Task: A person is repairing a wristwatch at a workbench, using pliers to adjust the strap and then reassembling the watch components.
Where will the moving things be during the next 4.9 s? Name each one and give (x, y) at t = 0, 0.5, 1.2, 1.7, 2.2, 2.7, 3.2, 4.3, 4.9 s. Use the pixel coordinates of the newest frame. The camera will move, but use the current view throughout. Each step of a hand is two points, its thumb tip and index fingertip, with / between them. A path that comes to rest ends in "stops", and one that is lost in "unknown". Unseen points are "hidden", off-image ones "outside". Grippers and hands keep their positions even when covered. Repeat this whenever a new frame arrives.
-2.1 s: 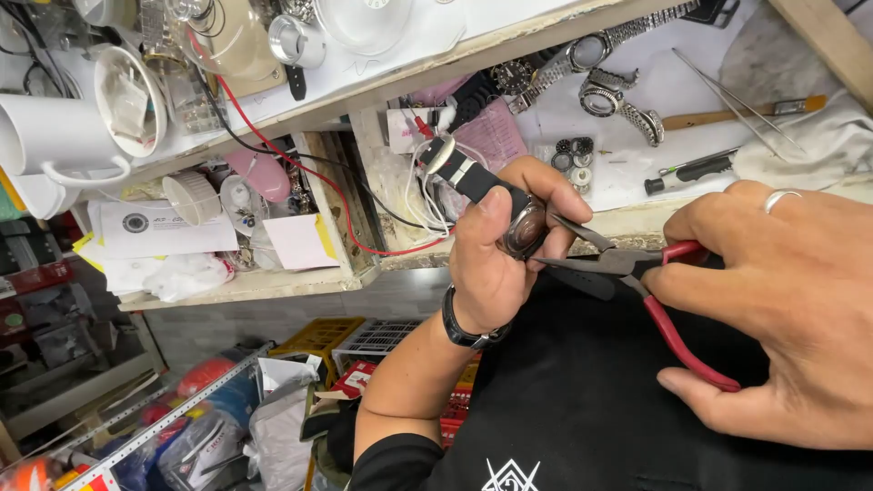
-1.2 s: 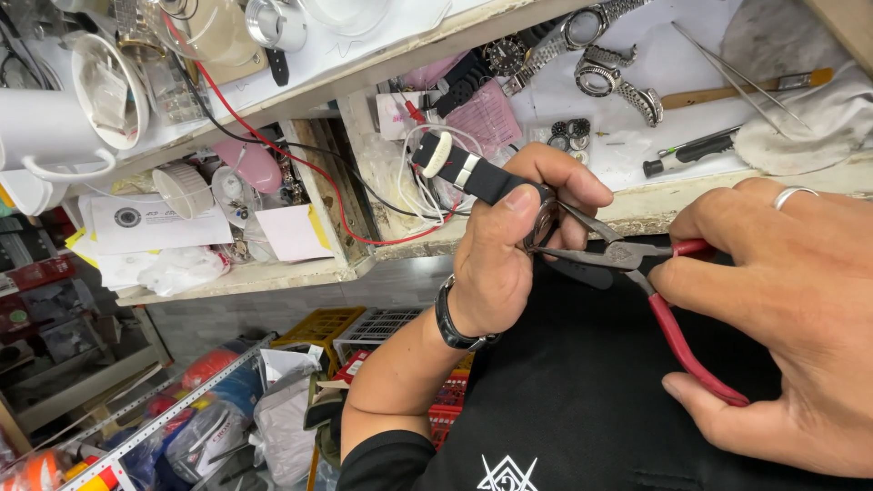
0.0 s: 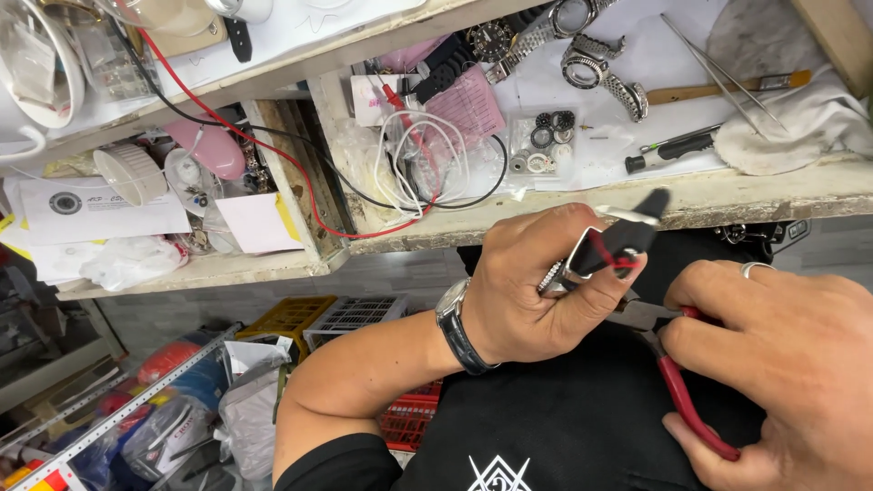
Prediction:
black-dial wristwatch with black strap: (567, 273) (571, 264) (571, 258) (538, 131) (612, 162) (646, 179) (668, 171) (626, 134) (636, 139)
red-handled pliers: (655, 331) (656, 325) (652, 322) (843, 98) outside stops
left hand: (630, 267)/(611, 258) (631, 262)/(635, 237) (619, 262)/(613, 227) (543, 139)/(548, 107) (629, 201)/(609, 105) (662, 219)/(654, 129) (682, 214)/(681, 121) (647, 208)/(632, 72) (661, 187)/(639, 82)
right hand: (665, 411)/(689, 365) (663, 409)/(690, 360) (664, 405)/(691, 358) (804, 142)/(865, 115) (747, 122)/(754, 113) (718, 201)/(680, 190) (752, 180)/(709, 171) (674, 150)/(681, 155) (683, 134)/(687, 146)

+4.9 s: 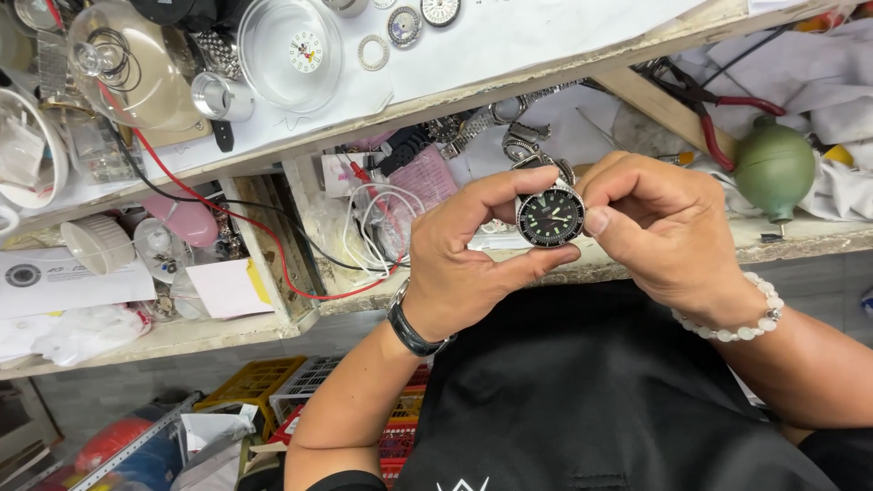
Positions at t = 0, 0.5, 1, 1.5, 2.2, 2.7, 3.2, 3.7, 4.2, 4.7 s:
black-dial wristwatch with black strap: (551, 217) (547, 211) (547, 212) (555, 192) (569, 204) (553, 193) (549, 194) (558, 197) (558, 188) (559, 196)
left hand: (574, 254)/(546, 177) (564, 234)/(543, 178) (565, 231)/(543, 178) (543, 202)/(564, 153) (571, 222)/(577, 161) (567, 213)/(550, 146) (563, 216)/(545, 148) (574, 212)/(568, 158) (570, 201)/(569, 149) (569, 214)/(564, 156)
right hand: (584, 213)/(590, 221) (585, 209)/(591, 195) (601, 201)/(584, 217) (588, 207)/(577, 186) (630, 227)/(599, 205) (587, 211)/(597, 194) (622, 195)/(587, 216) (588, 208)/(586, 193) (581, 191)/(588, 188) (600, 208)/(597, 198)

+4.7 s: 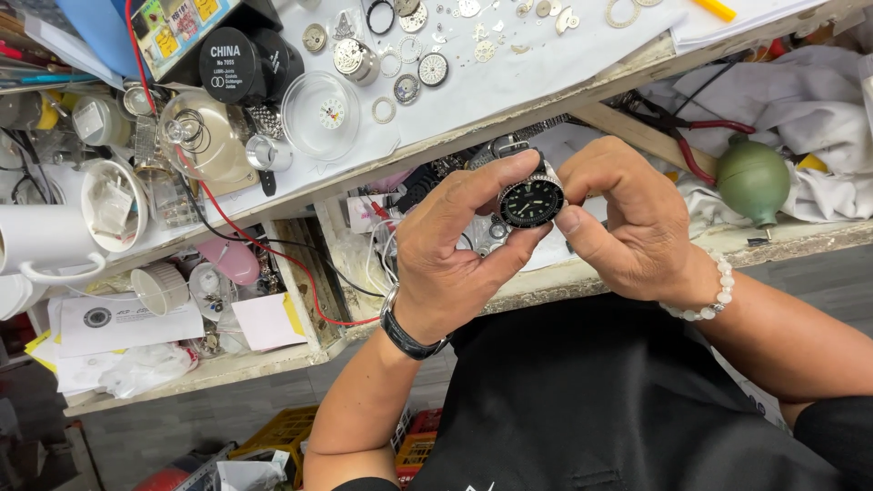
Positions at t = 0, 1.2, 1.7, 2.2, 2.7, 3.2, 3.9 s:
black-dial wristwatch with black strap: (531, 200) (533, 199) (533, 200) (530, 193) (522, 181) stops
left hand: (542, 216)/(524, 165) (548, 214)/(528, 160) (549, 217)/(526, 161) (542, 212)/(519, 157) (539, 205)/(510, 148) (540, 206)/(512, 146) (541, 209)/(494, 137)
right hand: (566, 208)/(566, 203) (575, 205)/(569, 207) (573, 209)/(569, 208) (567, 206)/(548, 201) (554, 192)/(539, 193) (554, 194)/(542, 194) (557, 200)/(544, 194)

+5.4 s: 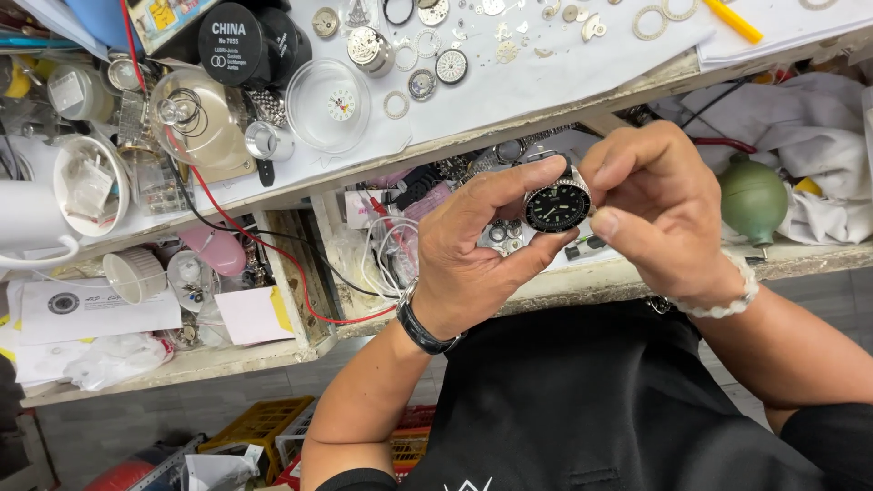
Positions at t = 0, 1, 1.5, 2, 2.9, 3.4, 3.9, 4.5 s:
left hand: (573, 231)/(552, 171) (573, 252)/(542, 157) (568, 267)/(552, 164) (579, 246)/(547, 166) (576, 243)/(553, 187) (575, 241)/(551, 186) (576, 241)/(553, 183) (571, 236)/(550, 181)
right hand: (596, 215)/(612, 182) (597, 218)/(597, 215) (593, 238)/(599, 234) (608, 213)/(602, 200) (594, 234)/(582, 222) (586, 237)/(584, 216) (584, 234)/(588, 213) (585, 233)/(590, 221)

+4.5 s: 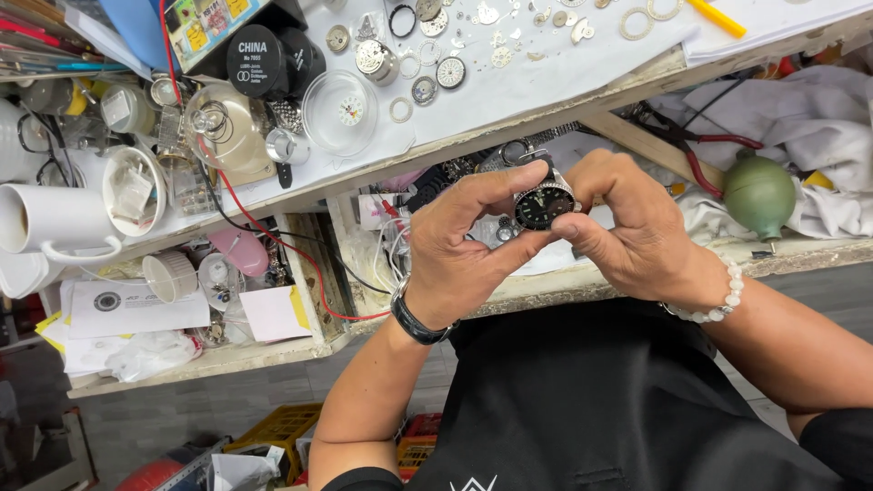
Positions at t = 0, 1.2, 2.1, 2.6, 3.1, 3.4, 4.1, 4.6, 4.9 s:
black-dial wristwatch with black strap: (544, 206) (559, 207) (560, 196) (559, 193) (564, 214) (564, 220) (580, 247) (573, 220) (571, 217)
left hand: (556, 227)/(532, 174) (579, 241)/(547, 173) (578, 224)/(546, 160) (578, 224)/(543, 157) (583, 240)/(561, 177) (585, 246)/(562, 182) (607, 273)/(583, 194) (593, 246)/(569, 177) (592, 243)/(571, 174)
right hand: (569, 223)/(577, 213) (607, 212)/(589, 222) (603, 206)/(589, 206) (600, 200)/(592, 198) (588, 224)/(610, 197) (591, 229)/(623, 203) (614, 260)/(612, 214) (602, 229)/(629, 204) (601, 228)/(631, 200)

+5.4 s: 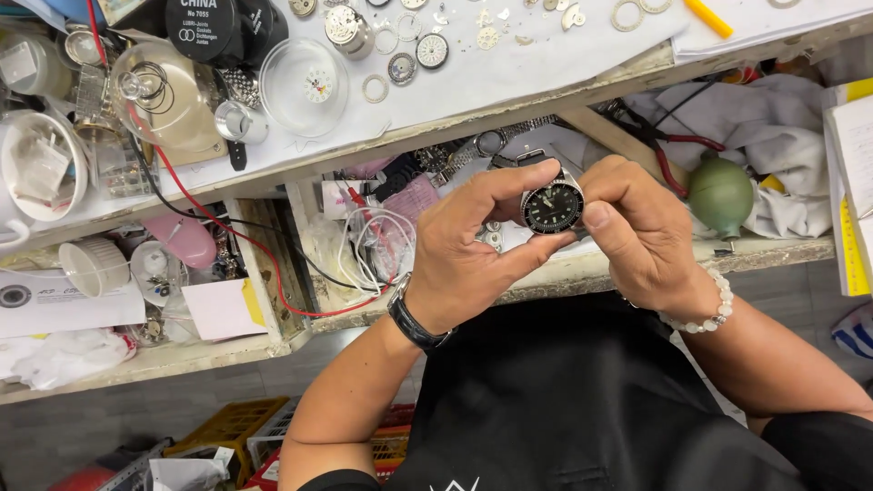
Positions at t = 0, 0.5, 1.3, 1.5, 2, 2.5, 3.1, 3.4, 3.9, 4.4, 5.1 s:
right hand: (599, 207)/(581, 216) (605, 206)/(582, 226) (600, 212)/(596, 206) (609, 205)/(589, 215) (608, 210)/(583, 221) (614, 204)/(588, 227) (607, 210)/(583, 215) (599, 215)/(593, 205) (612, 206)/(588, 218) (603, 212)/(590, 199) (584, 211)/(586, 200)

